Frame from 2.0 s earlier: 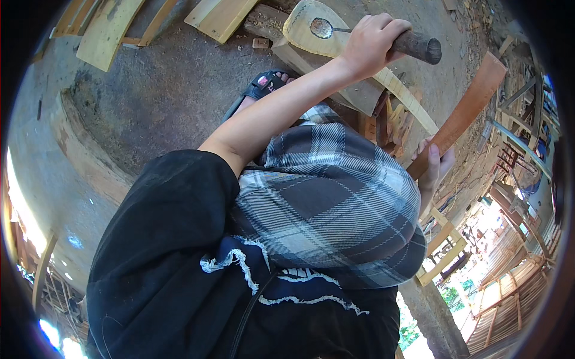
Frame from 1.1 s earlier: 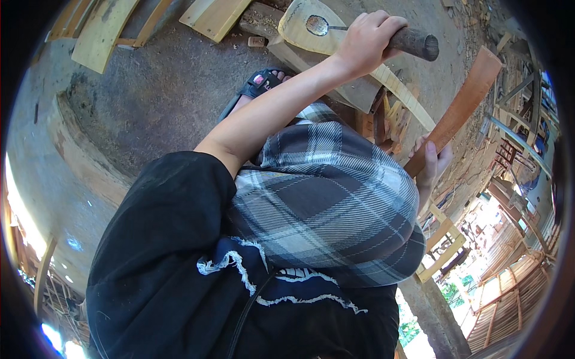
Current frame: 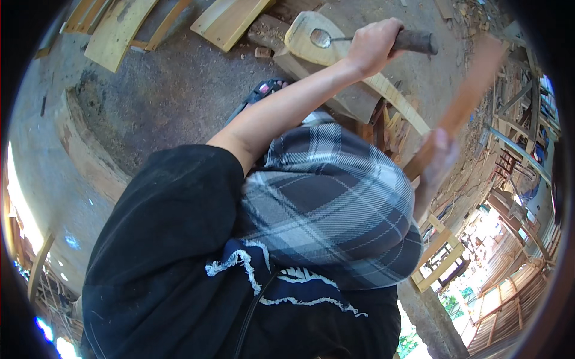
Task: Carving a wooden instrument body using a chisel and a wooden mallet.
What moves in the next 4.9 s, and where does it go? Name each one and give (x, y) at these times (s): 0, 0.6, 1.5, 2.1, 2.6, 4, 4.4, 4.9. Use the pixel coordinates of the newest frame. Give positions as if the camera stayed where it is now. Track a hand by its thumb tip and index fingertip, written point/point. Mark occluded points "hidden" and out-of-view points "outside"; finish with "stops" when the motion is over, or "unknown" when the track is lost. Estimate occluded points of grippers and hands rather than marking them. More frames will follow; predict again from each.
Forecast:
chisel with dark wooden handle: (397, 39) (403, 57) (400, 67) (391, 71) (390, 71) (394, 72) (393, 40) (385, 32)
reddish wooden mallet stick: (459, 108) (455, 115) (456, 129) (452, 133) (444, 128) (443, 129) (442, 125) (463, 126)
left hand: (406, 48)/(401, 30) (406, 64)/(406, 48) (404, 76)/(406, 62) (392, 77)/(398, 66) (392, 79)/(408, 69) (397, 79)/(414, 68) (400, 48)/(406, 27) (400, 44)/(398, 25)
right hand: (442, 131)/(432, 125) (428, 133)/(423, 130) (435, 142)/(424, 136) (439, 142)/(430, 142) (435, 141)/(426, 141) (430, 143)/(423, 142) (428, 142)/(421, 139) (436, 140)/(429, 135)

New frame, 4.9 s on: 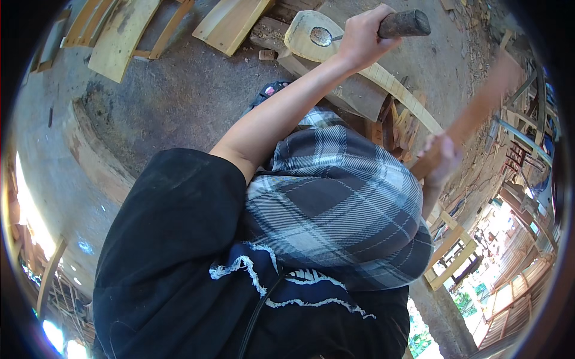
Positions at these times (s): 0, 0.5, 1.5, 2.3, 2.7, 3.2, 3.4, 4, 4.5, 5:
chisel with dark wooden handle: (385, 27) (388, 35) (396, 52) (398, 56) (389, 58) (387, 66) (386, 63) (392, 66) (390, 54) (385, 35)
reddish wooden mallet stick: (469, 118) (460, 98) (445, 107) (472, 129) (428, 96) (426, 107) (450, 116) (459, 126) (456, 124) (459, 120)
left hand: (400, 39)/(396, 19) (402, 47)/(399, 30) (405, 62)/(404, 48) (404, 65)/(404, 52) (399, 66)/(400, 53) (393, 74)/(396, 61) (392, 73)/(396, 59) (394, 74)/(404, 61) (394, 61)/(402, 47) (395, 43)/(393, 28)
right hand: (442, 135)/(436, 130) (433, 128)/(431, 123) (428, 134)/(425, 133) (439, 142)/(427, 133) (422, 128)/(418, 125) (411, 130)/(410, 125) (430, 138)/(424, 130) (446, 140)/(438, 138) stops

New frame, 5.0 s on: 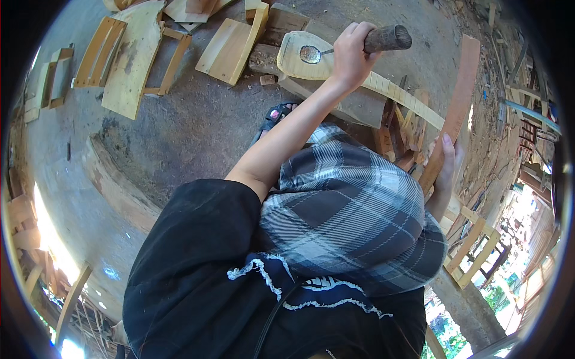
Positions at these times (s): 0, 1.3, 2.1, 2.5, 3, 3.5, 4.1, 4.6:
chisel with dark wooden handle: (370, 42) (376, 49) (388, 78) (324, 26) (272, 29) (261, 15) (283, 29) (290, 32)
reddish wooden mallet stick: (457, 112) (426, 91) (457, 109) (430, 107) (428, 127) (440, 129) (437, 130) (442, 136)
pale lute-shaped wooden instrument body: (372, 81) (372, 81) (372, 81) (372, 81) (378, 81) (390, 74) (384, 76) (393, 75)
left hand: (381, 48)/(376, 35) (388, 58)/(384, 43) (390, 79)/(398, 69) (338, 36)/(324, 20) (288, 35)/(276, 41) (283, 32)/(281, 13) (290, 40)/(285, 24) (272, 34)/(287, 17)
right hand: (447, 134)/(440, 133) (420, 125)/(423, 122) (439, 130)/(437, 126) (424, 127)/(425, 123) (435, 124)/(422, 123) (450, 131)/(436, 119) stops

